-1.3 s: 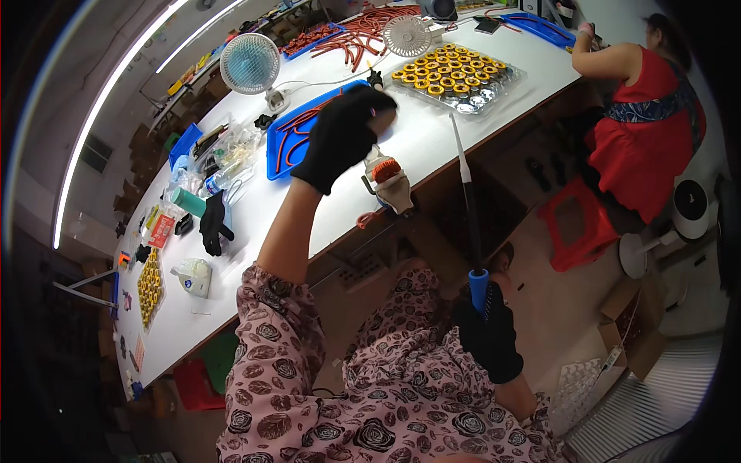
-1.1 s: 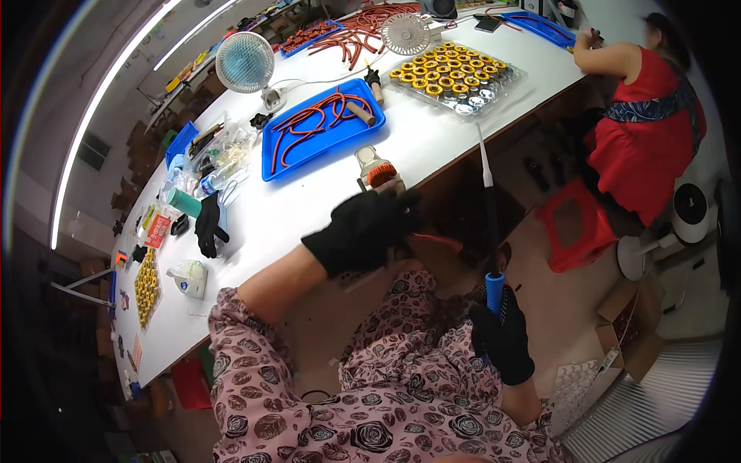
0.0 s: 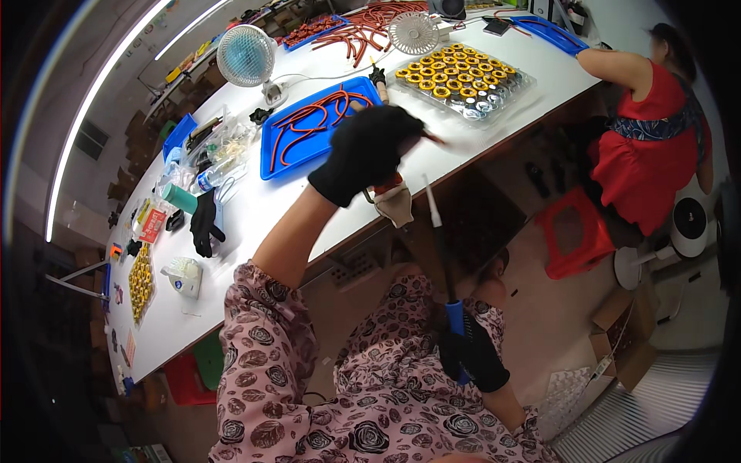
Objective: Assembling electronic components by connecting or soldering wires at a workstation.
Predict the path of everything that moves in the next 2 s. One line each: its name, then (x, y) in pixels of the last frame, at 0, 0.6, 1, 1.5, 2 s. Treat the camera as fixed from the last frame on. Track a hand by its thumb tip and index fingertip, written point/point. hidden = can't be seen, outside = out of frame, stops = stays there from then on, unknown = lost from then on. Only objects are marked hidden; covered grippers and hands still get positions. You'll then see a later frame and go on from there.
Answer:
blue-handled long hook tool: (449, 281) (463, 272) (424, 284) (419, 285) (461, 343)
red coil winding wire: (430, 138) (440, 139) (363, 126) (357, 138) (406, 225)
left hand: (411, 144)/(414, 133) (413, 131)/(411, 119) (371, 146)/(370, 144) (363, 161)/(364, 157) (376, 205)/(375, 184)
right hand: (443, 334)/(441, 328) (453, 325)/(453, 318) (421, 332)/(422, 329) (417, 325)/(418, 327) (469, 390)/(460, 386)

